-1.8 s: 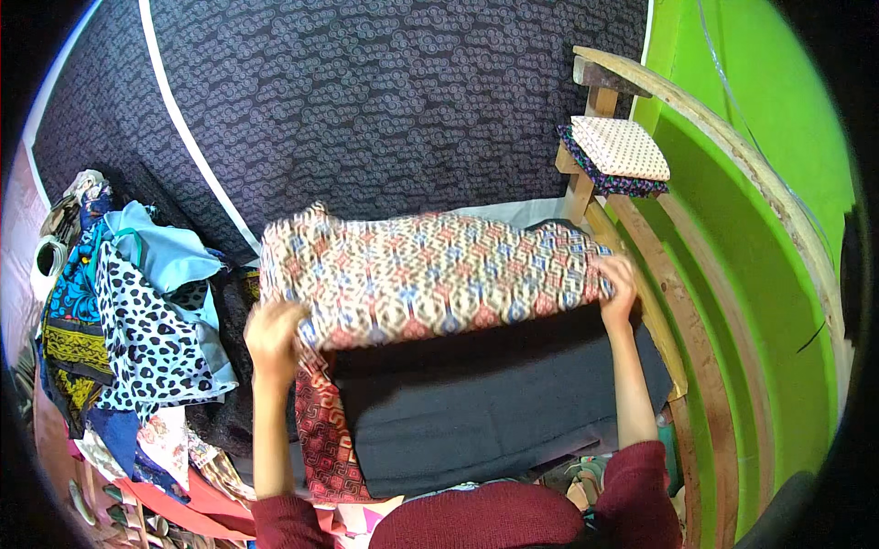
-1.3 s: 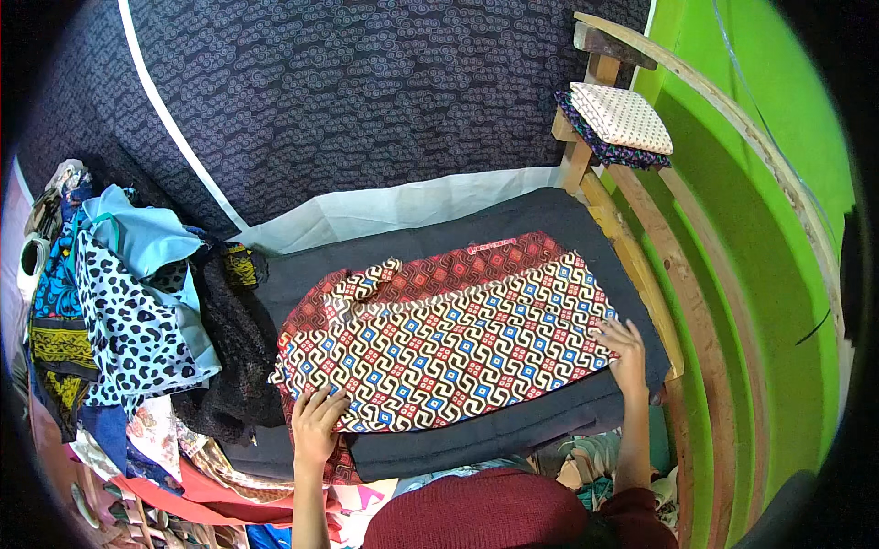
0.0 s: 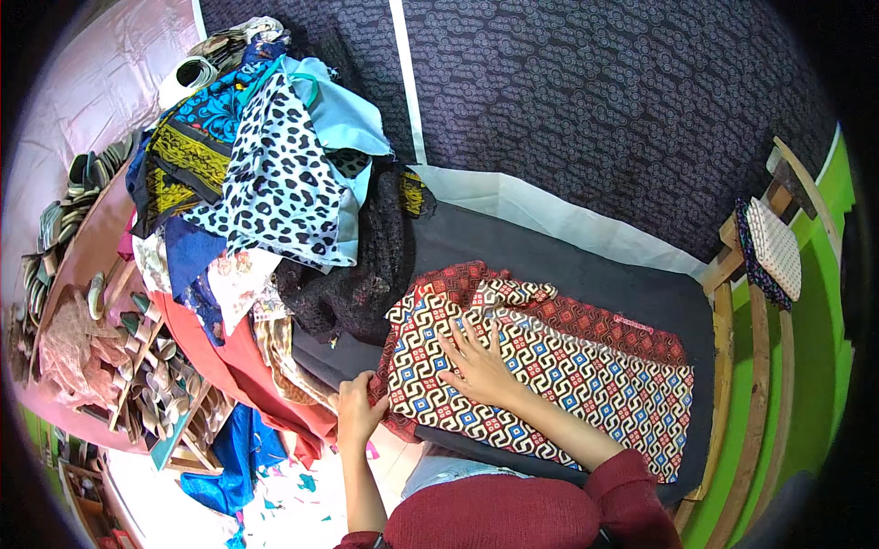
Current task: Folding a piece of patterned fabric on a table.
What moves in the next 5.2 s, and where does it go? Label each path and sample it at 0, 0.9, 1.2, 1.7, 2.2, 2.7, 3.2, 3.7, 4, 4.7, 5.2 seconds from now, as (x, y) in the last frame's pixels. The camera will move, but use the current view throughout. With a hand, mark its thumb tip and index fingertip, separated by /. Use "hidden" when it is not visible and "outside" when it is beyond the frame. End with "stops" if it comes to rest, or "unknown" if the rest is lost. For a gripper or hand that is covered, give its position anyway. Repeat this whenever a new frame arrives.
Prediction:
red geometric patterned fabric: (536, 371) (525, 368) (540, 367) (522, 363) (531, 374) (525, 376) (568, 377) (545, 377) (552, 375) (548, 375) (532, 375)
left hand: (386, 396)/(373, 376) (276, 175)/(272, 150) (350, 178)/(354, 160) (307, 210)/(311, 171) (443, 348)/(457, 292) (351, 397)/(349, 385) (542, 393)/(546, 338) (412, 360)/(400, 322) (404, 358)/(401, 327) (392, 358)/(385, 347) (386, 376)/(388, 364)
right hand: (440, 374)/(440, 332) (443, 374)/(441, 340) (468, 353)/(466, 337) (498, 308)/(492, 291) (473, 301)/(461, 279) (534, 341)/(539, 305) (510, 360)/(529, 311) (645, 404)/(661, 376) (503, 446)/(502, 420) (679, 408)/(691, 383) (514, 331)/(496, 318)

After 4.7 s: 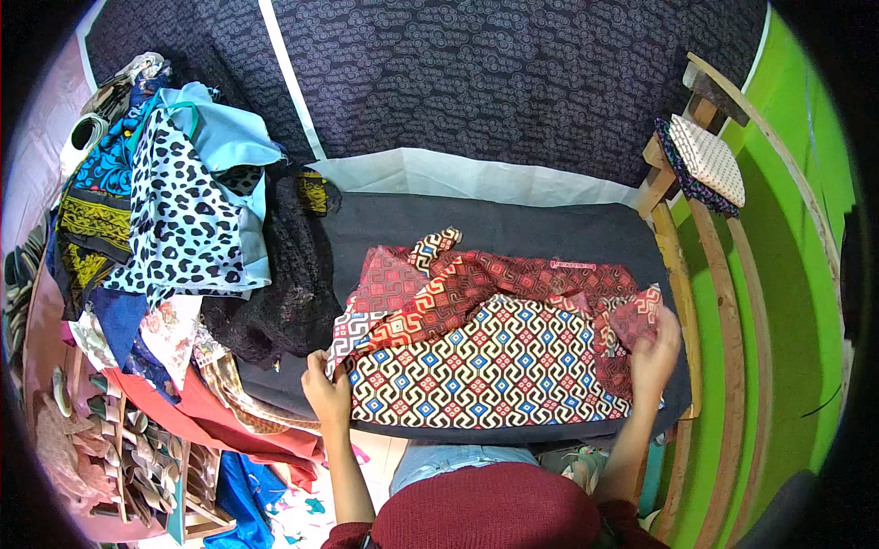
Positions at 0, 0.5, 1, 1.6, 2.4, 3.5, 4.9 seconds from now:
red geometric patterned fabric: (494, 340) (479, 344) (477, 345) (476, 339) (473, 339) (453, 340) (471, 339)
left hand: (337, 365)/(327, 357) (337, 386)/(334, 373) (362, 395)/(366, 372) (360, 394)/(353, 378) (357, 408)/(359, 388) (349, 435)/(339, 415) (358, 395)/(347, 399)
right hand: (644, 338)/(650, 310) (448, 305)/(426, 297) (488, 334)/(465, 304) (397, 267)/(410, 260) (375, 258)/(372, 247) (371, 250)/(381, 242) (403, 271)/(393, 257)

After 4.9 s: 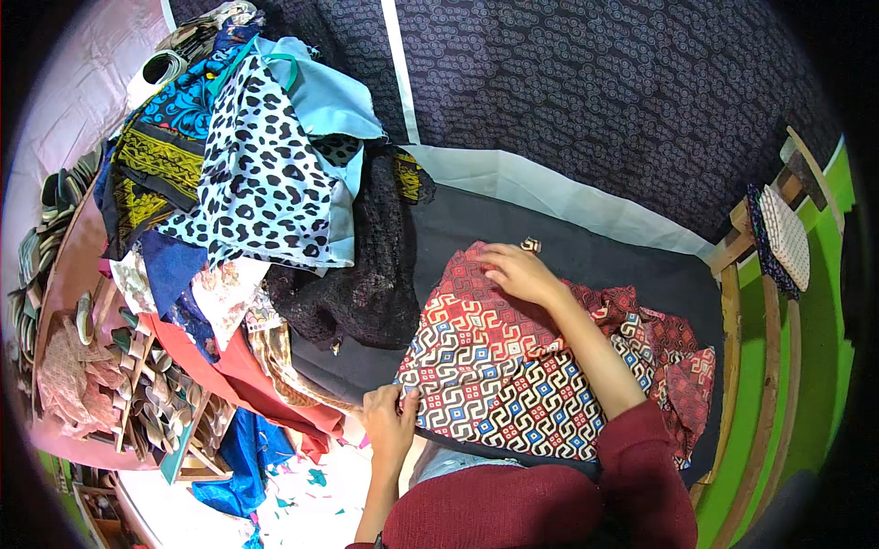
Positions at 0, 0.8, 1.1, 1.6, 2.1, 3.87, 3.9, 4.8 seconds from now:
red geometric patterned fabric: (538, 362) (522, 364) (539, 361) (537, 362) (538, 362) (554, 378) (554, 376) (560, 369)
left hand: (413, 395)/(400, 396) (410, 436)/(389, 403) (407, 429)/(392, 394) (419, 408)/(392, 384) (400, 413)/(390, 386) (492, 295)/(481, 276) (491, 289)/(484, 270) (498, 257)/(485, 252)
right hand: (485, 279)/(478, 262) (449, 298)/(443, 287) (464, 447)/(444, 431) (464, 438)/(456, 428) (469, 441)/(456, 431) (539, 327)/(529, 306) (534, 314)/(525, 294) (535, 291)/(550, 303)

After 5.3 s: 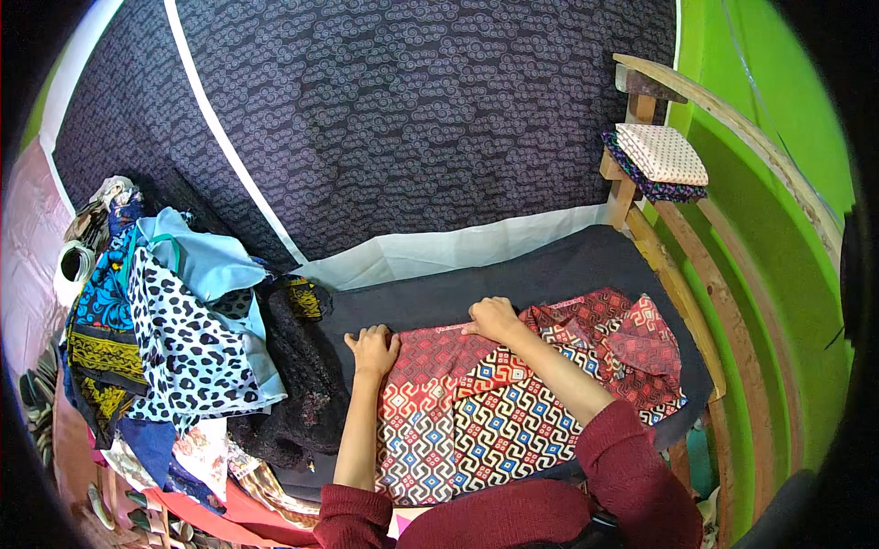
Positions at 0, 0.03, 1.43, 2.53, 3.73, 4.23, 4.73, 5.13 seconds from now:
red geometric patterned fabric: (515, 398) (515, 399) (539, 392) (540, 392) (548, 396) (538, 394) (534, 382) (545, 383)
left hand: (398, 336)/(386, 337) (394, 337)/(385, 335) (491, 383)/(493, 355) (488, 433)/(523, 420) (486, 365)/(489, 355) (460, 341)/(456, 335) (442, 338)/(443, 329) (550, 354)/(557, 333)
right hand: (461, 333)/(478, 320) (462, 333)/(478, 320) (692, 348)/(695, 339) (654, 364)/(658, 335) (665, 397)/(674, 387) (673, 314)/(676, 314) (644, 291)/(656, 289) (690, 315)/(696, 313)

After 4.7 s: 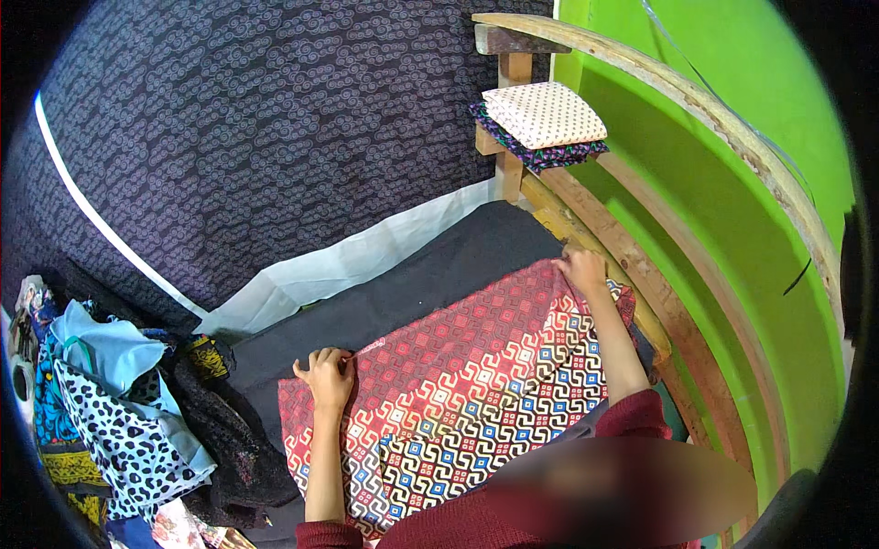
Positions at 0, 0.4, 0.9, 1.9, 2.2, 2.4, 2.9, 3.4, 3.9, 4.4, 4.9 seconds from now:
red geometric patterned fabric: (453, 387) (462, 389) (461, 383) (445, 396) (456, 400) (454, 401) (449, 404) (454, 406) (441, 408) stops
left hand: (347, 365)/(345, 355) (456, 361)/(459, 337) (561, 362)/(560, 329) (492, 372)/(483, 335) (411, 393)/(416, 374) (449, 452)/(421, 404) (413, 430)/(416, 418) (276, 448)/(273, 439) (275, 435)/(278, 431) (291, 422)/(286, 417) (313, 457)/(307, 443)
right hand: (555, 262)/(569, 256) (612, 280)/(619, 274) (604, 293)/(608, 280) (525, 353)/(522, 338) (501, 414)/(484, 417) (549, 345)/(538, 334) (529, 385)/(522, 370) (584, 345)/(574, 335) (570, 364)/(558, 353) (581, 358)/(573, 346) (560, 364)/(558, 355)

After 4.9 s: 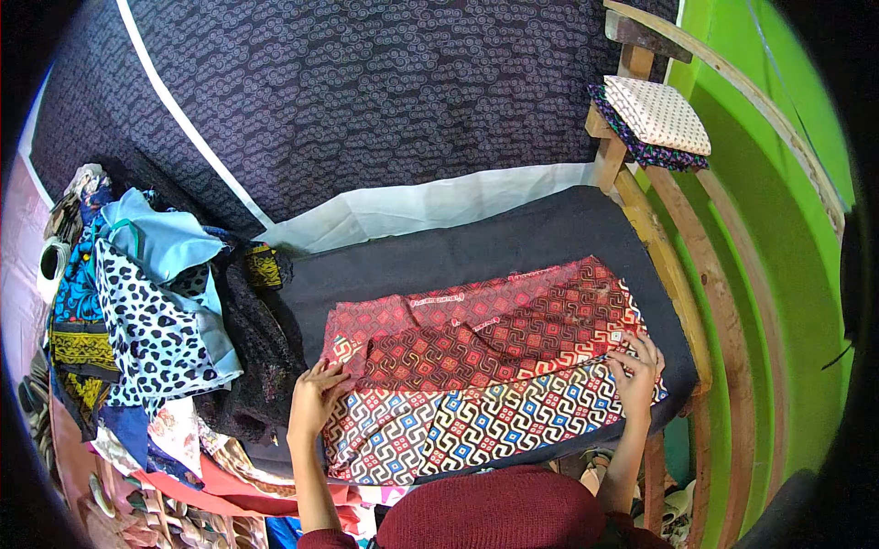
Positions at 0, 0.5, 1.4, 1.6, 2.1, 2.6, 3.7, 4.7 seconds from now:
left hand: (344, 388)/(343, 372) (288, 313)/(303, 312) (353, 371)/(349, 340) (352, 370)/(345, 334) (336, 336)/(337, 327) (322, 335)/(326, 320) (352, 381)/(345, 354) (346, 341)/(327, 335)
right hand: (612, 364)/(613, 354) (630, 369)/(625, 356) (576, 290)/(578, 279) (578, 287)/(581, 276) (592, 274)/(599, 267) (605, 260)/(608, 252) (613, 335)/(616, 310) (612, 283)/(623, 281)

